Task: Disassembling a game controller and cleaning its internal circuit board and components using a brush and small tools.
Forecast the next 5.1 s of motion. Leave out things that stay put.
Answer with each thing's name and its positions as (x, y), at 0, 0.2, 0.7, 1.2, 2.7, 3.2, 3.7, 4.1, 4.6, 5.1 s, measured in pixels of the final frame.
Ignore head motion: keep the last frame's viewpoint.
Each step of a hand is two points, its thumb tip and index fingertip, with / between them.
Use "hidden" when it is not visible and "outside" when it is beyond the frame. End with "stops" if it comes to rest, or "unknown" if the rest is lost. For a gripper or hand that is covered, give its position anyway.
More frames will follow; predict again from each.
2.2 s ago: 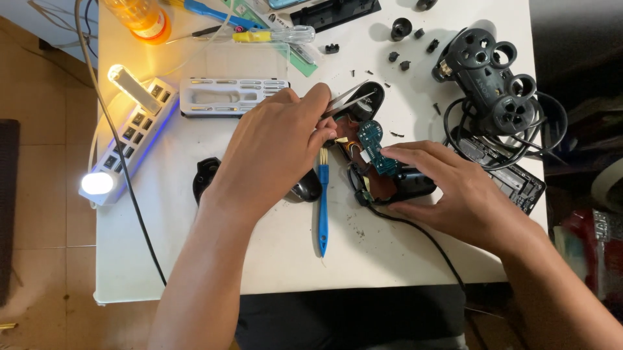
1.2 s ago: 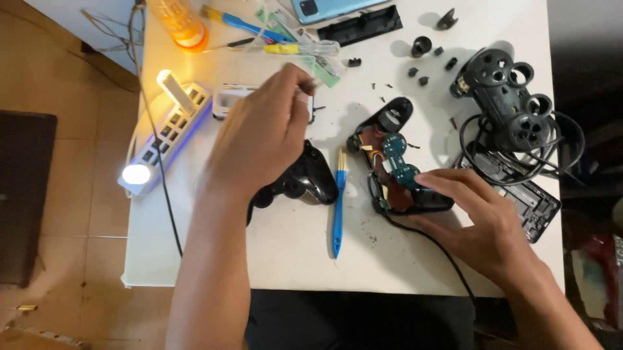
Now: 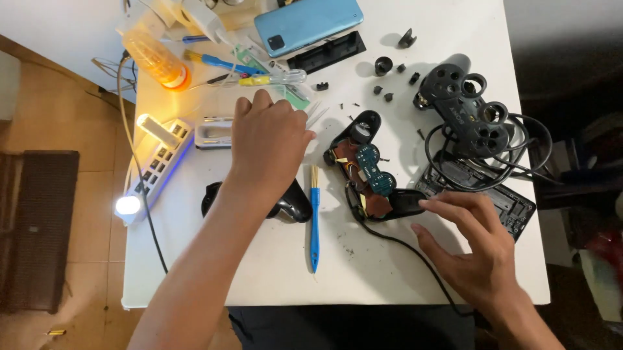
metal tweezers: (311, 116) (313, 109) (332, 102) (360, 160) (351, 157) (351, 181) (375, 158) (368, 212) (369, 203) (361, 194)
open controller with teal and brown boards: (366, 177) (366, 177) (366, 177) (370, 155) (370, 172) (357, 171) (356, 175) (353, 180) (360, 168) (363, 164)
left hand: (312, 134)/(293, 134) (302, 126)/(295, 138) (333, 107)/(328, 109) (380, 169)/(373, 153) (330, 158)/(351, 151) (358, 162)/(364, 160) (383, 175)/(378, 173) (382, 232)/(374, 222) (374, 229)/(365, 211) (360, 219)/(356, 220)
right hand: (415, 224)/(423, 203) (439, 214)/(444, 200) (434, 210)/(417, 191) (399, 172)/(386, 157) (418, 175)/(401, 153) (418, 183)/(402, 157) (405, 204)/(401, 176) (393, 219)/(397, 192) (396, 211)/(404, 173) (401, 210)/(404, 169)

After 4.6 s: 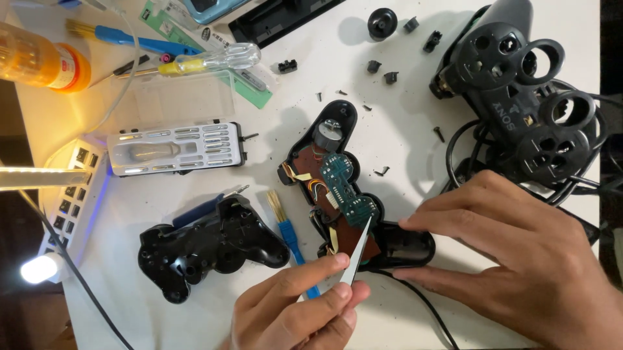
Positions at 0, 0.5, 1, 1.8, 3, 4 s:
metal tweezers: (353, 262) (340, 256) (352, 287) (354, 288) (353, 290) (340, 271)
open controller with teal and brown boards: (343, 194) (345, 193) (344, 196) (345, 200) (353, 193) (338, 178)
black Sony controller front shell: (521, 97) (521, 97) (521, 97) (521, 97) (521, 97) (490, 71)
left hand: (362, 298)/(346, 287) (339, 297)/(332, 311) (366, 313)/(345, 324) (376, 309)/(359, 315) (373, 326)/(344, 306) (361, 291)/(330, 315)
right hand: (393, 278)/(406, 222) (400, 284)/(405, 221) (394, 277)/(400, 225) (397, 291)/(398, 231) (402, 273)/(406, 219) (462, 129)/(522, 21)

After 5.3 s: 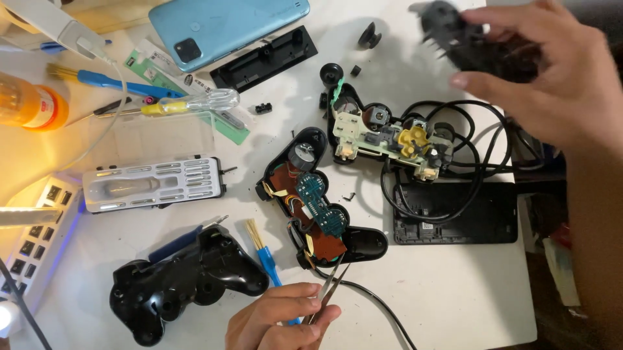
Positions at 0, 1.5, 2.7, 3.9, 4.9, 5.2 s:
metal tweezers: (327, 289) (286, 269) (286, 270) (297, 264) (168, 260) (217, 271)
open controller with teal and brown boards: (314, 206) (307, 230) (312, 234) (312, 234) (309, 234) (314, 232)
black Sony controller front shell: (477, 44) (421, 67) stops
open controller with cream frame and yellow pad: (385, 136) (385, 136) (395, 127) (389, 131) (385, 138) (385, 138)
left hand: (344, 309)/(318, 323) (292, 293)/(276, 294) (282, 322)/(287, 260) (313, 285)/(293, 266) (168, 253)/(112, 267) (110, 263)/(72, 266)
right hand: (455, 80)/(471, 15) (375, 285)/(353, 272) (409, 166)/(418, 109) (404, 146)/(415, 143) (374, 289)/(355, 242) (382, 280)/(362, 236)

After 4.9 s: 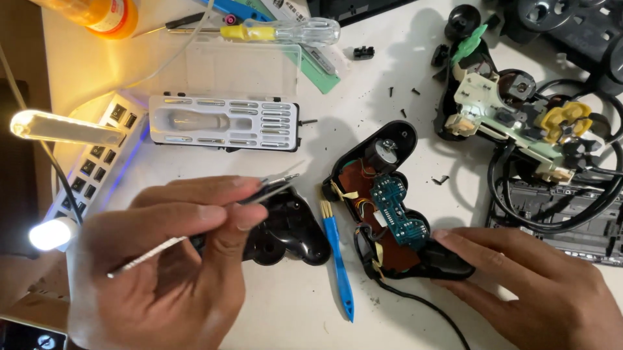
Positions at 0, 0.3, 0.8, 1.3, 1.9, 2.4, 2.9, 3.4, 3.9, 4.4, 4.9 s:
metal tweezers: (229, 209) (279, 231) (357, 267) (378, 249) (334, 122) (330, 125) stops
open controller with teal and brown boards: (393, 214) (396, 212) (394, 209) (402, 209) (396, 206) (406, 209) (412, 204) (409, 194) (396, 192) (394, 192) (391, 190)
small blue brush: (339, 261) (339, 261) (339, 261) (339, 261) (339, 261) (333, 246) (270, 264) (408, 205) (431, 234) (454, 230) (406, 223)
left hand: (253, 209)/(198, 215) (190, 207)/(150, 203) (335, 308)/(381, 308) (405, 304)/(404, 295) (306, 128)/(320, 143) (365, 306)/(335, 284) (265, 347)/(261, 329) (474, 272)/(445, 274) (433, 265)/(449, 267) (467, 296)/(440, 301) (393, 246)/(384, 283)
right hand: (445, 286)/(440, 233) (455, 279)/(446, 226) (464, 269)/(449, 245) (468, 272)/(460, 256) (472, 260)/(457, 244) (473, 274)/(461, 256) (473, 272)/(464, 250) (474, 261)/(465, 238) (477, 256)/(460, 245) (467, 258)/(457, 245) (445, 268)/(446, 228)

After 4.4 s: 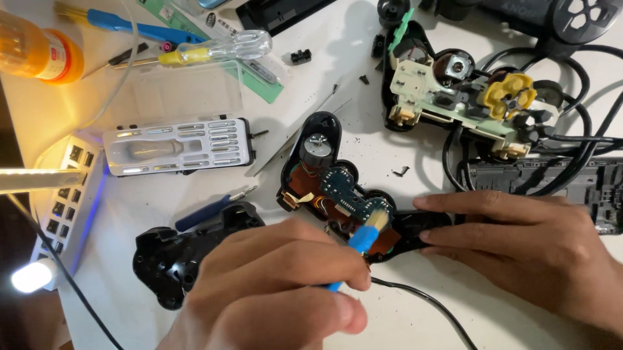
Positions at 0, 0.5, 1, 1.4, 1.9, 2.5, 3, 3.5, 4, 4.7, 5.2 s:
small blue brush: (358, 245) (338, 235) (350, 212) (347, 195) (352, 231) (340, 224) (315, 225) (285, 230) (265, 230) (291, 202) (296, 221)
left hand: (333, 324)/(355, 318) (324, 261)/(306, 303) (355, 261)/(332, 274) (349, 244)/(337, 248) (341, 266)/(343, 282) (307, 234)/(318, 248) (289, 232)/(290, 255) (257, 232)/(255, 255) (236, 236)/(212, 241) (259, 218)/(265, 254) (276, 244)/(265, 246)
right hand: (438, 252)/(427, 240) (422, 264)/(412, 225) (407, 256)/(389, 215) (406, 253)/(391, 214) (409, 254)/(391, 215) (408, 255)/(393, 215) (403, 251)/(389, 213) stops

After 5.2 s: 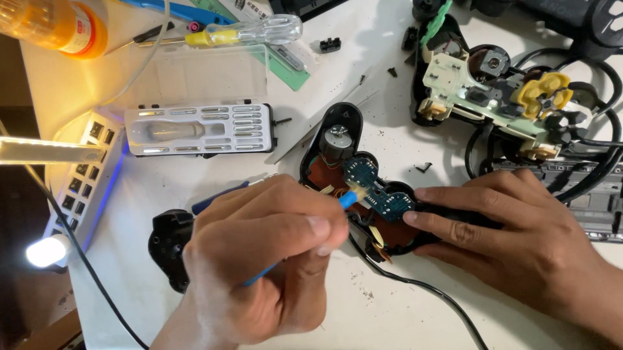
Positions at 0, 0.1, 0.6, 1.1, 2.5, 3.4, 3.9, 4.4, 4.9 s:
open controller with teal and brown boards: (370, 192) (370, 191) (369, 192) (386, 208) (388, 214) (391, 212) (399, 212) (391, 208) (388, 199)
small blue brush: (336, 209) (352, 182) (350, 188) (344, 193) hidden (338, 180) (248, 166) (325, 218) (278, 225)
left hand: (319, 231)/(309, 232) (357, 214)/(340, 219) (335, 213)/(331, 225) (308, 218)/(320, 226) unknown
right hand: (428, 250)/(409, 211) (429, 252)/(410, 210) (430, 254)/(409, 210) (453, 327)/(413, 258) (423, 249)/(423, 244) (444, 282)/(415, 232) (460, 281)/(428, 234) (446, 281)/(420, 245) (424, 267)/(417, 226)

